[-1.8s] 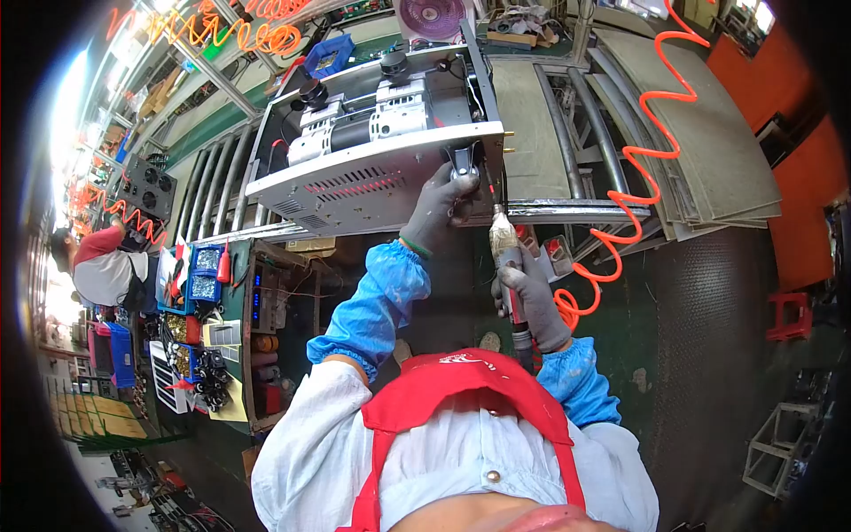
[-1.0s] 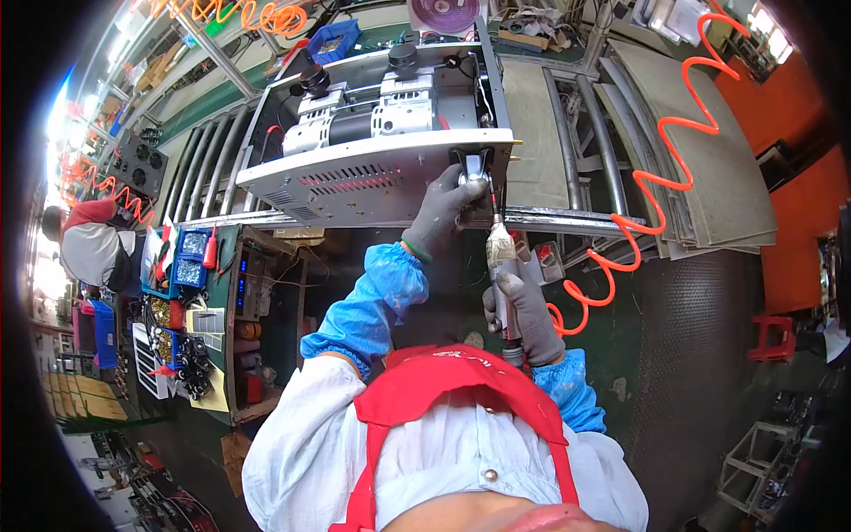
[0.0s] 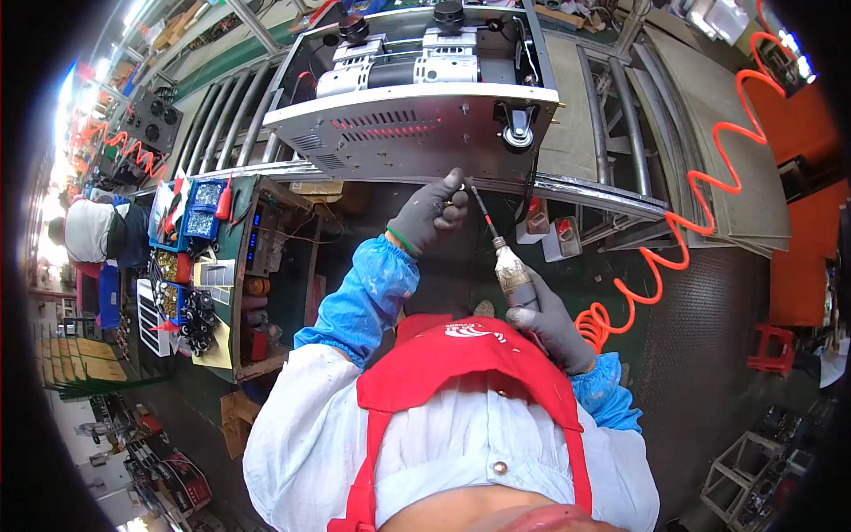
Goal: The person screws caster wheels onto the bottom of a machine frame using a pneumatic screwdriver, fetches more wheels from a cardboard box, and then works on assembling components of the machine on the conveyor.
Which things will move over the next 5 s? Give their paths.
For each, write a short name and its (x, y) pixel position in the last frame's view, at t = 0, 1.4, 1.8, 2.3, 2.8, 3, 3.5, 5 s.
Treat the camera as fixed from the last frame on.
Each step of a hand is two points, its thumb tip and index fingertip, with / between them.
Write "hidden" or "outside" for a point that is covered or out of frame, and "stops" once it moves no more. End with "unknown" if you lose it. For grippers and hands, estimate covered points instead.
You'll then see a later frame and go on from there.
pneumatic screwdriver: (515, 282) (509, 252) (501, 215) (498, 200) (501, 195) (499, 188) (474, 238) (365, 268)
left hand: (453, 174)/(467, 186) (469, 148)/(484, 149) (487, 157)/(503, 181) (507, 194)/(511, 211) (511, 194)/(515, 209) (509, 179)/(515, 203) (407, 165)/(422, 161) (316, 201)/(326, 198)
right hand: (512, 313)/(513, 269) (516, 272)/(497, 253) (488, 233)/(495, 211) (484, 228)/(494, 207) (489, 220)/(497, 201) (486, 213)/(497, 196) (463, 267)/(475, 231) (359, 297)/(373, 254)

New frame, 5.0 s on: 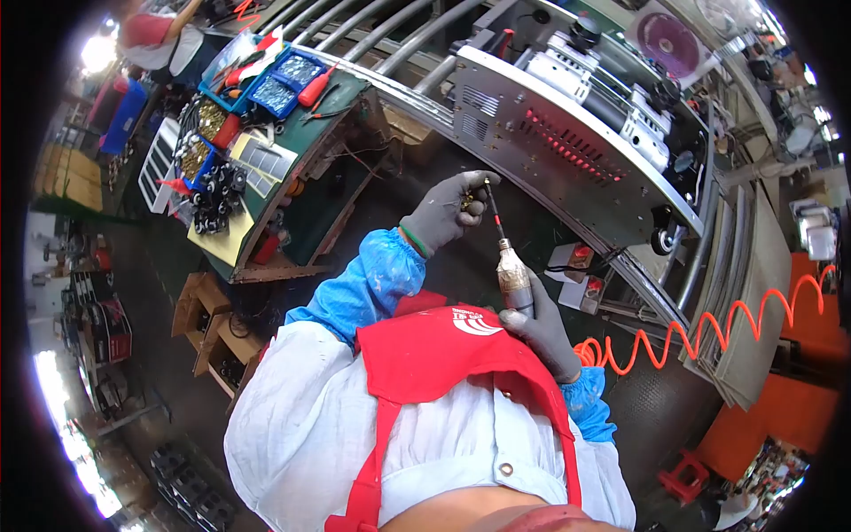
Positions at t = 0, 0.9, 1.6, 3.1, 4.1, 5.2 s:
pneumatic screwdriver: (513, 283) (407, 221) (367, 201) (518, 318) (588, 305) (587, 301)
black caster wheel: hidden hidden (234, 179) (503, 211) (602, 252) (602, 244)
left hand: (481, 177)/(492, 180) (234, 195)/(238, 196) (229, 163)/(221, 174) (508, 220)/(510, 221) (606, 261)/(604, 254) (603, 252)/(600, 238)
right hand: (508, 314)/(515, 268) (425, 227)/(413, 232) (373, 205)/(378, 216) (511, 347)/(517, 305) (582, 312)/(590, 295) (577, 305)/(586, 294)

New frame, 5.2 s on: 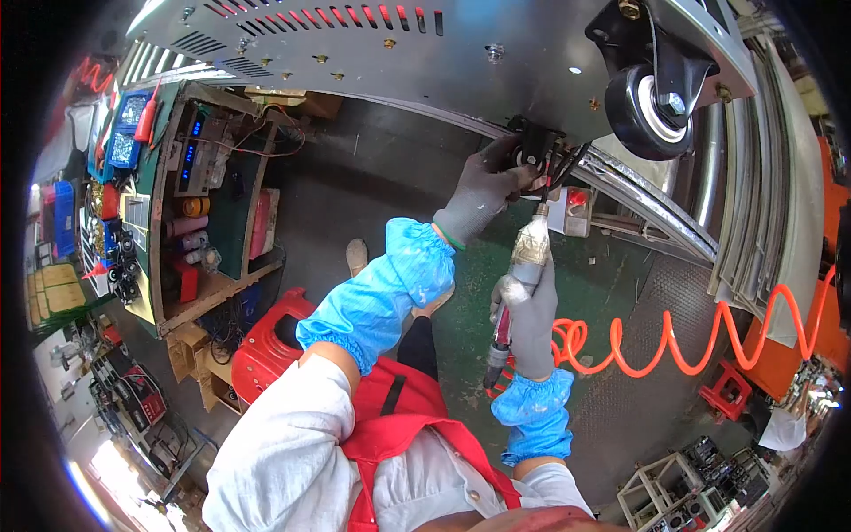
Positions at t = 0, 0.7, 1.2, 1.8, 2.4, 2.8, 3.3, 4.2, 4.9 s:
pneumatic screwdriver: (527, 262) (504, 316) (476, 343) (486, 344) (486, 252) (482, 238) (440, 331) (186, 320) (113, 291)
left hand: (534, 166)/(529, 139) (454, 193)/(479, 179) (442, 195)/(458, 209) (445, 199)/(460, 213) (493, 235)/(495, 243) (487, 225)/(487, 237) (384, 189)/(408, 187) (146, 219)/(163, 203) (117, 240)/(120, 233)
right hand: (503, 279)/(527, 246) (490, 348)/(515, 291) (456, 382)/(484, 315) (523, 363)/(471, 342) (465, 264)/(489, 226) unknown

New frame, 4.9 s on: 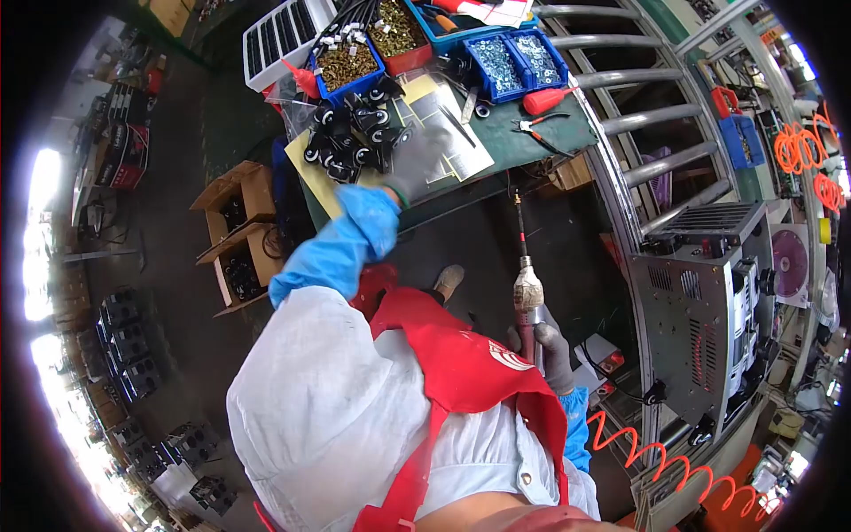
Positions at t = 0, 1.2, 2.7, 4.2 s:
pneumatic screwdriver: (528, 301) (563, 357) (653, 354) (654, 359)
black caster wheel: hidden (459, 166) (695, 298) (697, 307)
left hand: (450, 158)/(446, 146) (465, 169)/(472, 160) (711, 300)/(698, 297) (710, 300)/(698, 297)
right hand: (542, 327)/(521, 308) (565, 377)/(551, 351) (648, 361)/(653, 341) (647, 362)/(651, 347)

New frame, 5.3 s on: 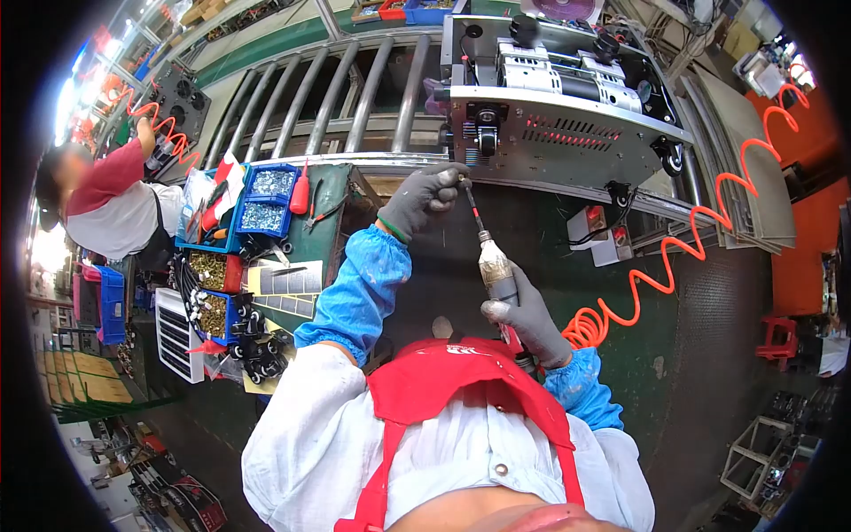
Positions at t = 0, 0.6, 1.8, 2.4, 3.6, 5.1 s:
pneumatic screwdriver: (497, 275) (506, 268) (475, 201) (472, 191) (451, 290) (427, 282)
left hand: (451, 168)/(465, 168) (446, 172)/(458, 169) (477, 178)/(486, 198) (474, 168)/(482, 191) (389, 207)/(403, 204) (247, 248)/(244, 241)
right hand: (487, 308)/(493, 264) (533, 268)/(493, 274) (458, 212)/(472, 188) (456, 201)/(469, 184) (445, 325)/(454, 276) (437, 288)/(432, 287)

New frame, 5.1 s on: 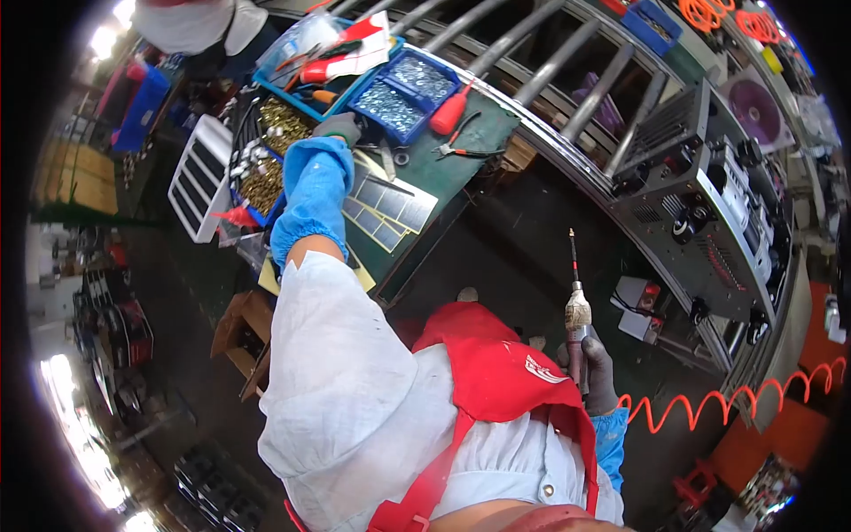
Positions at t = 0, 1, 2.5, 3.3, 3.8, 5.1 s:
pneumatic screwdriver: (578, 323) (608, 339) (609, 286) (609, 288) (611, 286) (586, 324)
black caster wheel: (363, 130) (582, 246) (616, 233) stops
left hand: (351, 130)/(348, 119) (584, 229)/(579, 244) (621, 226)/(619, 228) (624, 227)/(621, 227) (626, 225)/(625, 226) (585, 237)/(587, 243)
right hand: (591, 341)/(574, 327) (605, 365)/(600, 324) (600, 291)/(613, 278) (603, 292)/(605, 283) (603, 293)/(607, 282) (578, 339)/(586, 314)

